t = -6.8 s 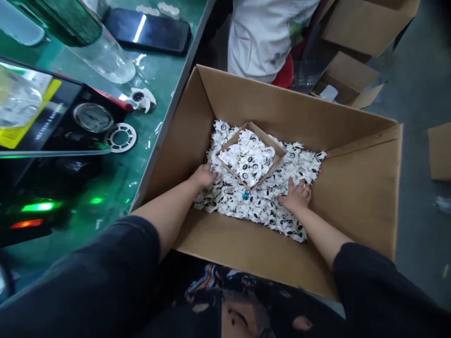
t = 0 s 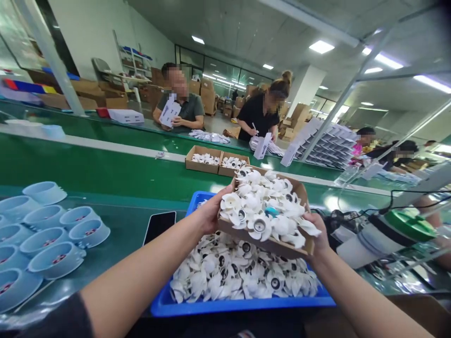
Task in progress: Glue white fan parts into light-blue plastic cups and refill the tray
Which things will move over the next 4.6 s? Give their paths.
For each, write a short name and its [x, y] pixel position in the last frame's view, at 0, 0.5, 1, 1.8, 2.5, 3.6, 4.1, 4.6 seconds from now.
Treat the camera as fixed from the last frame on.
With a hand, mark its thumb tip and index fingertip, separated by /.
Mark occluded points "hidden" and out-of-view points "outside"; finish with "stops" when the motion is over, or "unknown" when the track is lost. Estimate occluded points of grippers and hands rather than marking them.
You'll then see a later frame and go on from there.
small cardboard tray: [266, 214] [257, 184] [265, 181] [270, 183] [269, 181] [272, 178] [272, 178] [244, 173]
batch of white fan parts: [266, 207] [258, 181] [264, 181] [270, 187] [267, 187] [267, 187] [267, 194] [240, 199]
left hand: [236, 187]/[246, 197] [241, 178]/[247, 182] [253, 181]/[252, 179] [253, 182]/[252, 178] [254, 183]/[253, 176] [254, 184]/[252, 171] [251, 186]/[249, 170] [218, 192]/[217, 167]

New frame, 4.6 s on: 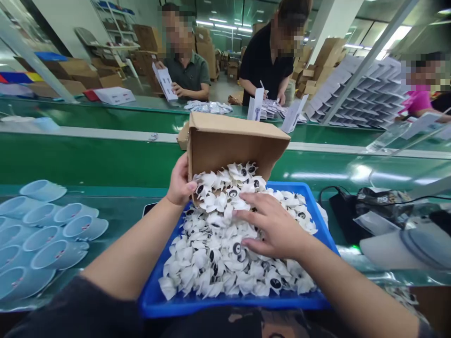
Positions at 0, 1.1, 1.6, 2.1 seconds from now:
small cardboard tray: [233, 155] hidden hidden [73, 159]
right hand: [245, 240]/[234, 215] [211, 224]/[204, 203] [237, 207]/[233, 191] [272, 239]/[265, 211]

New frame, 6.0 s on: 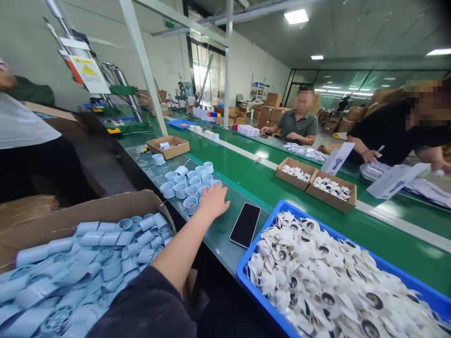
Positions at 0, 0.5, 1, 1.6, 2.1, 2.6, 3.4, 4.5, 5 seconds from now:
light-blue plastic cup: [216, 185] [226, 194] [371, 327] outside outside [289, 257] [327, 290] [279, 194] [279, 194]
white fan part: hidden hidden hidden hidden hidden hidden outside [277, 190] hidden
left hand: [234, 202]/[233, 193] [235, 206]/[227, 184] outside/[410, 307] outside outside [320, 282]/[316, 239] [347, 317]/[355, 271] [251, 184]/[247, 177] [250, 189]/[247, 173]

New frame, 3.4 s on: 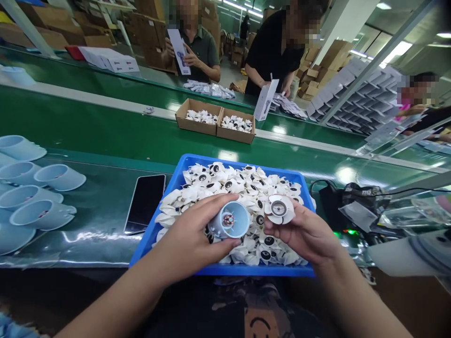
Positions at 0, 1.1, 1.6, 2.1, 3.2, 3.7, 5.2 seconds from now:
light-blue plastic cup: [230, 221] [184, 150] stops
light-blue plastic cup: hidden hidden [88, 146] [289, 252] [172, 226] [167, 223] [226, 226]
white glue dispenser with green cap: [416, 255] [416, 255] [416, 255] [404, 154] [390, 233] stops
white fan part: [279, 209] [172, 146] hidden hidden hidden hidden hidden
white fan part: hidden hidden hidden hidden hidden [260, 193] [234, 222]
left hand: [236, 240]/[239, 199] [122, 152]/[111, 143] [110, 163]/[83, 137] [305, 283]/[303, 231] [190, 242]/[192, 196] [185, 243]/[186, 196] [238, 236]/[241, 203]

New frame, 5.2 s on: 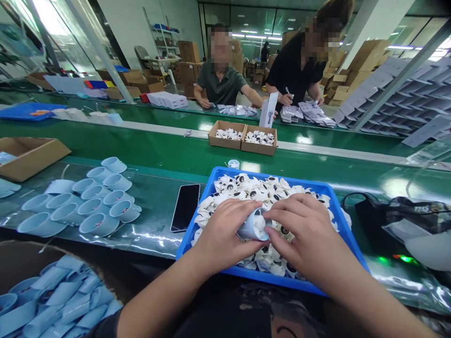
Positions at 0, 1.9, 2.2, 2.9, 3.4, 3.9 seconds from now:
light-blue plastic cup: [253, 226] hidden [273, 284] [254, 234] [254, 227] [251, 225]
white fan part: [259, 223] hidden hidden [256, 232] [252, 225] [249, 224]
left hand: [263, 237]/[265, 207] [304, 287]/[296, 272] [291, 268]/[286, 248] [261, 236]/[271, 208] [266, 233]/[267, 202] [265, 235]/[256, 187]
right hand: [268, 227]/[262, 218] [281, 300]/[250, 237] [275, 274]/[242, 234] [253, 230]/[258, 192] [261, 231]/[270, 194] [258, 254]/[257, 228]

